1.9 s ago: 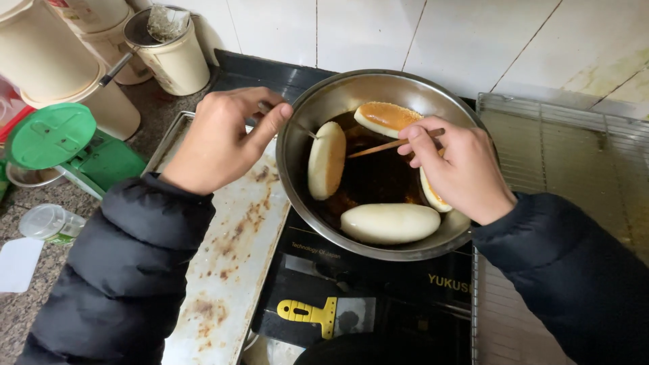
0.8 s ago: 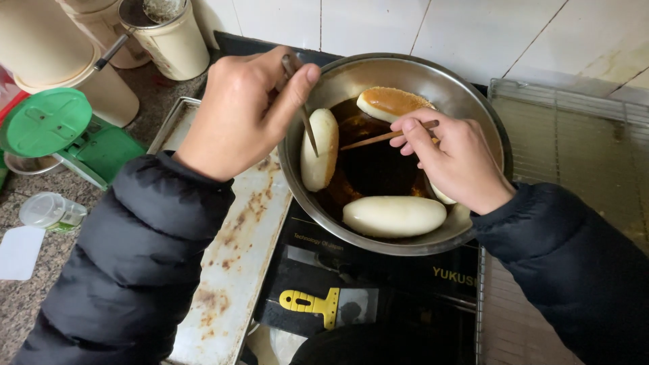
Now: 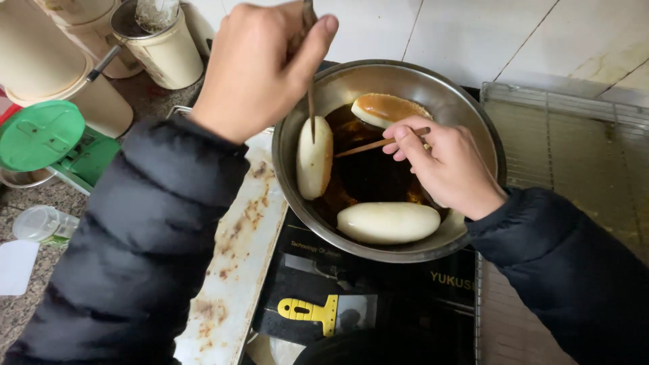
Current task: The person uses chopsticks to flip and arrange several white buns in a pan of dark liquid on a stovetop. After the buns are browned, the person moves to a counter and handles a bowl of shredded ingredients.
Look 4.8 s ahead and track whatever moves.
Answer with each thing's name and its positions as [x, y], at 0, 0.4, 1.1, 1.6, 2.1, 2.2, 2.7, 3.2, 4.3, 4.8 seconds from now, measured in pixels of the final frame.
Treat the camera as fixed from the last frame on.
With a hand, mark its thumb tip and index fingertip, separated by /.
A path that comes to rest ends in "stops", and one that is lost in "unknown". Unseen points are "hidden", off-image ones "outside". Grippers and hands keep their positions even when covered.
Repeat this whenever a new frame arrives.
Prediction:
wooden chopstick: [310, 81] [320, 69] [317, 68] [347, 74] [353, 80] [355, 81] [348, 90] [345, 65] [303, 111] [291, 116]
wooden chopstick: [382, 143] [383, 143] [381, 143] [381, 145] [379, 145] [379, 144] [380, 144] [378, 144] [391, 149] [396, 145]
oval bun: [314, 157] [319, 155] [319, 153] [319, 163] [318, 163] [318, 168] [320, 172] [317, 162] [323, 163] [325, 163]
left hand: [331, 21]/[285, 57] [339, 3]/[302, 33] outside/[308, 28] [352, 79]/[332, 90] [343, 76]/[321, 95] [359, 89]/[340, 99] [354, 100]/[330, 113] [348, 72]/[326, 87] [312, 63]/[307, 87] [289, 67]/[267, 99]
right hand: [398, 130]/[386, 139] [398, 130]/[385, 139] [396, 132]/[385, 139] [396, 134]/[384, 142] [393, 135]/[381, 143] [393, 134]/[380, 141] [394, 132]/[380, 142] [395, 132]/[380, 141] [409, 134]/[394, 143] [417, 136]/[401, 142]

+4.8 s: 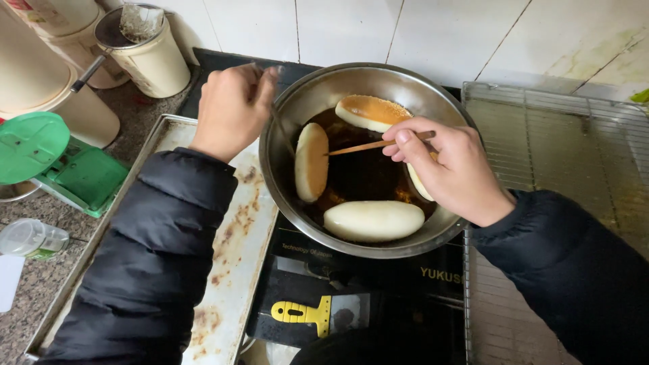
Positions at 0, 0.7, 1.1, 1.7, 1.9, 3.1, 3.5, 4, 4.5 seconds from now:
wooden chopstick: [278, 120] [265, 105] [321, 148] [337, 158] [339, 163] [344, 140] [352, 176] [351, 185] [329, 126]
wooden chopstick: [380, 144] [389, 142] [477, 156] [502, 184] [488, 198] [486, 155] [456, 160] [442, 173] [443, 175]
oval bun: [311, 162] [308, 158] [339, 163] stops
oval bun: [373, 220] [373, 220] [373, 220] [374, 216] [375, 210] [384, 211] [385, 221] [374, 218] [366, 221]
left hand: [274, 71]/[253, 104] [264, 60]/[240, 96] [314, 111]/[302, 157] [338, 134]/[315, 176] [340, 143]/[310, 181] [345, 117]/[327, 152] [354, 152]/[341, 181] [354, 159]/[338, 184] [331, 53]/[316, 91]
right hand: [400, 134]/[386, 141] [412, 136]/[395, 137] [511, 134]/[484, 148] [542, 150]/[510, 168] [520, 168]/[494, 189] [522, 133]/[497, 147] [480, 141]/[462, 151] [457, 158]/[440, 172] [462, 154]/[443, 171]

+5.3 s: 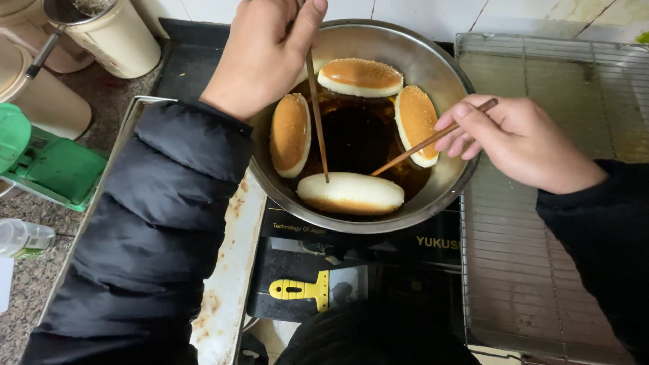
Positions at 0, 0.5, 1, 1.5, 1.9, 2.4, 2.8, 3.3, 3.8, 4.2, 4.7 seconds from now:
wooden chopstick: [314, 96] [328, 90] [387, 97] [391, 100] [379, 76] [368, 113] [359, 107] [361, 108] [363, 110] [362, 109] [348, 90]
wooden chopstick: [435, 138] [432, 138] [433, 138] [434, 140] [430, 142] [426, 145] [475, 135] [422, 182] [421, 182] [422, 177] [429, 154]
oval bun: [351, 193] [349, 194] [349, 193] [349, 194] [346, 193] [344, 193] [343, 192] [345, 193] [344, 193] [346, 192] [346, 168]
left hand: outside/[282, 39] outside/[310, 20] outside/[393, 27] [438, 12]/[404, 52] outside/[377, 37] [401, 72]/[371, 93] [386, 60]/[346, 85] [390, 62]/[351, 90] [395, 60]/[368, 97] [392, 60]/[367, 98] [363, 45]/[340, 75]
right hand: [456, 109]/[436, 131] [456, 109]/[434, 131] [453, 110]/[432, 133] [455, 113]/[434, 135] [451, 114]/[432, 136] [443, 124]/[425, 141] [525, 106]/[486, 124] [447, 165]/[424, 176] [443, 167]/[423, 171] [443, 163]/[424, 166] [462, 133]/[436, 144]

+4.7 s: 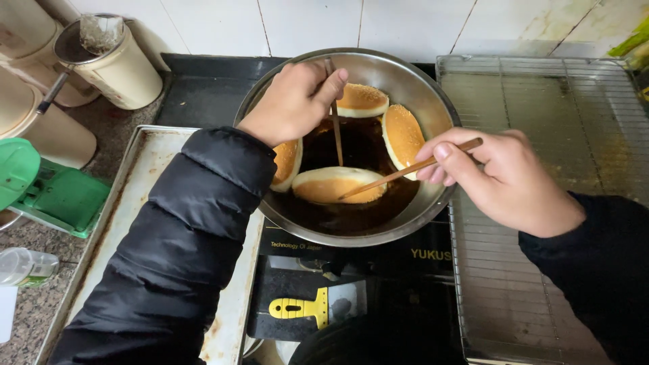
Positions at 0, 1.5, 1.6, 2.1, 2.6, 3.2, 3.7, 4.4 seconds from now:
wooden chopstick: [335, 114] [254, 93] [242, 83] [195, 53] [226, 95] [308, 202] [559, 329] [561, 336]
wooden chopstick: [411, 169] [432, 146] [440, 138] [512, 97] [517, 61] [510, 190] [623, 327] [544, 320]
oval bun: [286, 160] [283, 147] stops
oval bun: [339, 186] [344, 175] [351, 174] stops
left hand: [345, 74]/[327, 100] [251, 73]/[245, 93] [236, 78]/[240, 83] [155, 95]/[186, 72] [224, 203]/[229, 154] [316, 230]/[317, 208] outside outside
right hand: [438, 149]/[417, 159] [460, 130]/[437, 138] [469, 132]/[447, 126] [551, 100]/[514, 90] [565, 119]/[530, 101] [518, 197]/[499, 182] outside/[621, 347] outside/[551, 350]

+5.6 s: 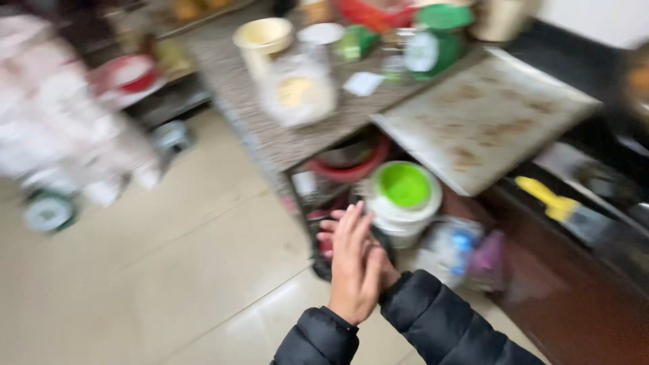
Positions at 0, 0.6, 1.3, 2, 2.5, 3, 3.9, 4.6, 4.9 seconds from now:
pinch of pale shredded food: hidden hidden hidden hidden hidden [298, 45] [281, 24] stops
left hand: [373, 249]/[370, 217] [54, 266]/[100, 230] [78, 104]/[106, 101] [203, 46]/[214, 50] [249, 21]/[257, 24] [279, 27]/[283, 27] [275, 20]/[277, 19] stops
right hand: [369, 223]/[339, 220] [97, 270]/[77, 255] [74, 98]/[76, 92] [290, 95]/[300, 95] [321, 110]/[328, 114] [295, 44]/[302, 45] [285, 29]/[287, 29] [281, 28]/[282, 28] [281, 25]/[281, 27]

